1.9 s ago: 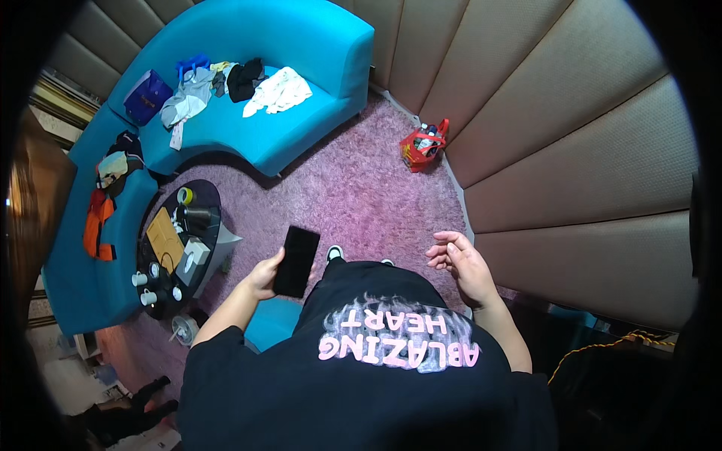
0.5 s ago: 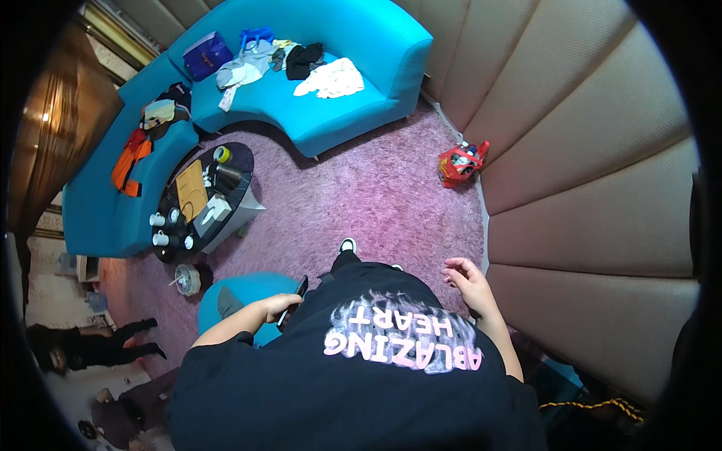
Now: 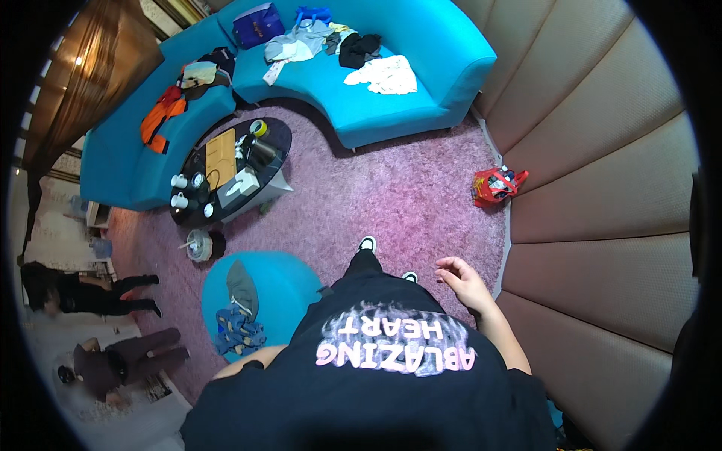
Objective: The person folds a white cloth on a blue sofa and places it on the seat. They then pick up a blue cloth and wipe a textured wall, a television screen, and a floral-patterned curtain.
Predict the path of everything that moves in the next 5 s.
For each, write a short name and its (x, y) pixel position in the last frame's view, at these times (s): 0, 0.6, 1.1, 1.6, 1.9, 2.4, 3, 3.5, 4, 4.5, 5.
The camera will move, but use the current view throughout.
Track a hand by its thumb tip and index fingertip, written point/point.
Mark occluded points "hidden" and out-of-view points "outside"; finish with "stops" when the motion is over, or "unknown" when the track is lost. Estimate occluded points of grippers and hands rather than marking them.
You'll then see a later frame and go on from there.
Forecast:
white cloth: (386, 74) (386, 74) (386, 74) (386, 74) (386, 74) (386, 74) (386, 74) (386, 74) (386, 74) (386, 74) (385, 59)
left hand: (294, 352)/(290, 353) (360, 219)/(350, 214) (360, 262)/(350, 262) (271, 308)/(273, 322) (280, 287)/(284, 299) (263, 266)/(269, 278) (263, 215)/(264, 224) (284, 112)/(280, 115) (281, 63)/(277, 66) (320, 72)/(321, 74) (317, 94)/(318, 99)
right hand: (440, 272)/(436, 264) (461, 351)/(465, 345) (424, 390)/(429, 384) (417, 298)/(417, 291) (365, 261)/(366, 252) (338, 224)/(341, 214) (350, 146)/(356, 151) (359, 95)/(365, 101) (348, 61)/(355, 65) (355, 103)/(359, 106) (374, 99)/(378, 101)

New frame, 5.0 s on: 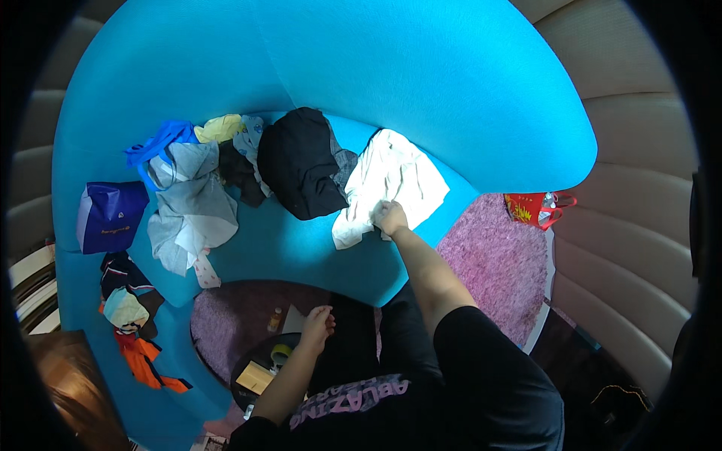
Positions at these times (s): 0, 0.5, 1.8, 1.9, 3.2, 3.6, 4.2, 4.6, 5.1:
white cloth: (391, 184) (367, 276) outside outside outside outside hidden hidden hidden
left hand: (326, 307)/(330, 307) (362, 259)/(364, 251) (356, 405)/(364, 356) (385, 414)/(354, 322) (321, 432)/(323, 433) (402, 430)/(397, 418) outside outside outside/(448, 450)
right hand: (374, 214)/(379, 208) (378, 313)/(372, 287) (528, 327)/(530, 313) (541, 338)/(550, 323) (595, 392)/(605, 394) outside/(600, 441) (551, 449)/(568, 430) outside outside

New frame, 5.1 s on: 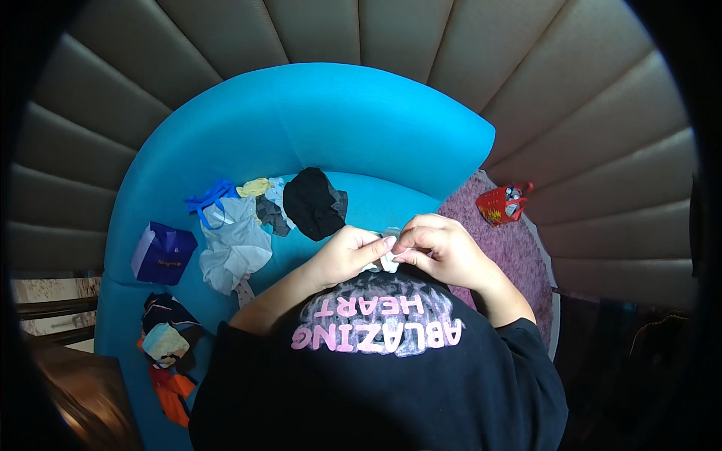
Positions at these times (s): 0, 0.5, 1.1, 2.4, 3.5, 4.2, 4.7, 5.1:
white cloth: (386, 250) (385, 231) (397, 211) (367, 229) (362, 202) (364, 249) (383, 243) (380, 242)
left hand: (387, 242)/(391, 262) (378, 229)/(389, 234) (338, 245)/(341, 203) (362, 249)/(353, 231) (273, 181)/(277, 174) (372, 231)/(365, 195) (382, 242)/(389, 221) (397, 252)/(401, 206)
right hand: (400, 257)/(403, 251) (404, 245)/(409, 229) (471, 181)/(470, 174) (377, 235)/(378, 230) (451, 213)/(454, 203) (396, 273)/(392, 263) (395, 257)/(403, 238) (396, 255)/(408, 239)

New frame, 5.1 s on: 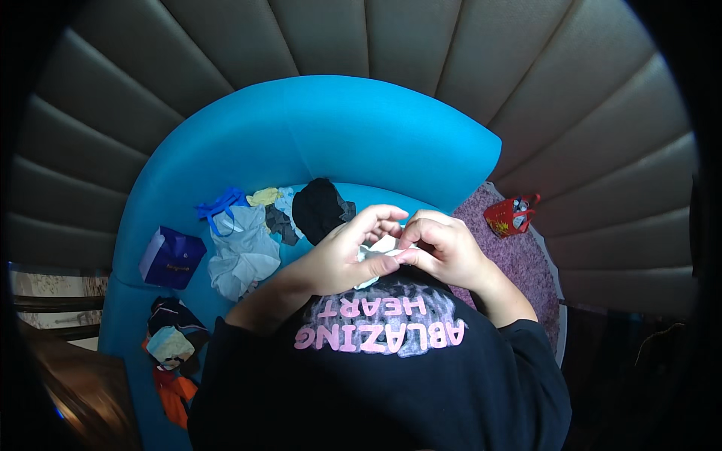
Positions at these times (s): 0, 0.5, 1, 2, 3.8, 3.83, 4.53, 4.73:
white cloth: (381, 250) (389, 241) (389, 228) (367, 213) (331, 240) (330, 239) (338, 239) (343, 225)
left hand: (397, 260)/(402, 216) (391, 254)/(394, 238) (361, 218)/(356, 205) (306, 197)/(294, 185) (376, 238)/(374, 211) (380, 233)/(378, 207) (341, 225)/(368, 215) (336, 223)/(347, 196)
right hand: (396, 263)/(408, 248) (399, 269)/(409, 249) (420, 232)/(429, 226) (444, 222)/(436, 211) (396, 214)/(402, 187) (398, 215)/(409, 185) (378, 231)/(374, 225) (401, 212)/(381, 218)

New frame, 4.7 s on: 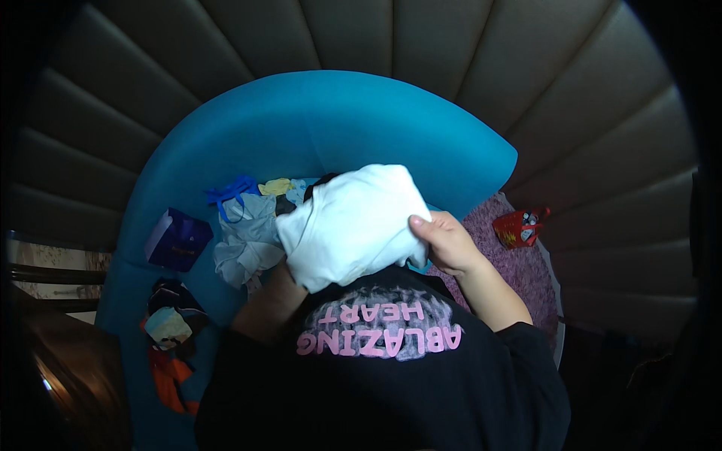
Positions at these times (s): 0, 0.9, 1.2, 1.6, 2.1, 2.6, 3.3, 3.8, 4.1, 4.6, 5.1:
white cloth: (354, 224) (386, 200) (384, 227) (388, 222) (385, 218) (383, 213) (385, 241) (383, 241) (385, 240) (386, 260) (383, 271)
left hand: (347, 222)/(360, 195) (330, 197)/(329, 172) (340, 211)/(347, 195) (354, 247)/(355, 213) (347, 239)/(349, 228) (343, 241)/(342, 227) (348, 252)/(351, 222) (344, 248)/(347, 220) (344, 249)/(347, 221) (331, 275)/(340, 254) (333, 294)/(344, 271)
right hand: (413, 216)/(392, 221) (444, 189)/(433, 167) (437, 204)/(426, 190) (430, 240)/(423, 202) (436, 232)/(426, 207) (438, 226)/(430, 207) (428, 214)/(426, 199) (429, 224)/(425, 203) (430, 224)/(429, 203) (440, 265)/(433, 253) (433, 299)/(422, 272)

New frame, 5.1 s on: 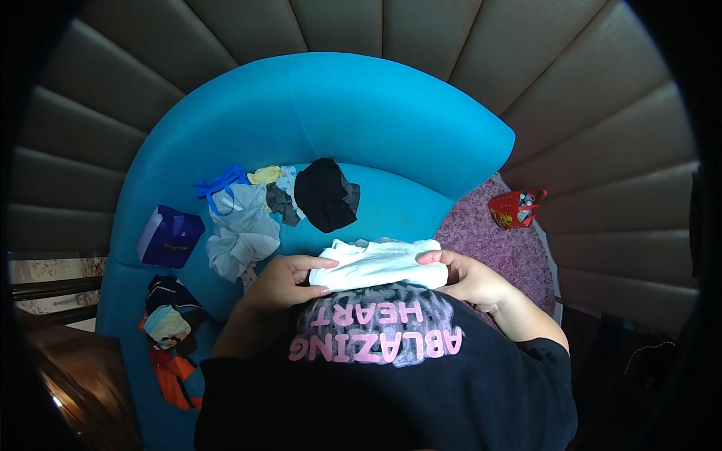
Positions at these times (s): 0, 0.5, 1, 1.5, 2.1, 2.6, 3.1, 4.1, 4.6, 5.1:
white cloth: (378, 265) (381, 248) (401, 226) (385, 218) (367, 227) (370, 257) (368, 251) (379, 272) (375, 261) (367, 252)
left hand: (327, 292)/(337, 266) (331, 279)/(335, 253) (343, 252)/(342, 240) (303, 211)/(311, 203) (317, 228)/(318, 211) (321, 266)/(326, 255) (323, 265)/(331, 258) (349, 302)/(352, 280) (337, 293)/(343, 273) (332, 269)/(322, 232)
right hand: (431, 292)/(419, 264) (442, 260)/(427, 241) (472, 231)/(457, 216) (452, 188)/(440, 178) (420, 212)/(411, 190) (418, 256)/(409, 220) (426, 246)/(411, 225) (425, 272)/(416, 257) (430, 253)/(421, 240) (418, 225)/(421, 200)

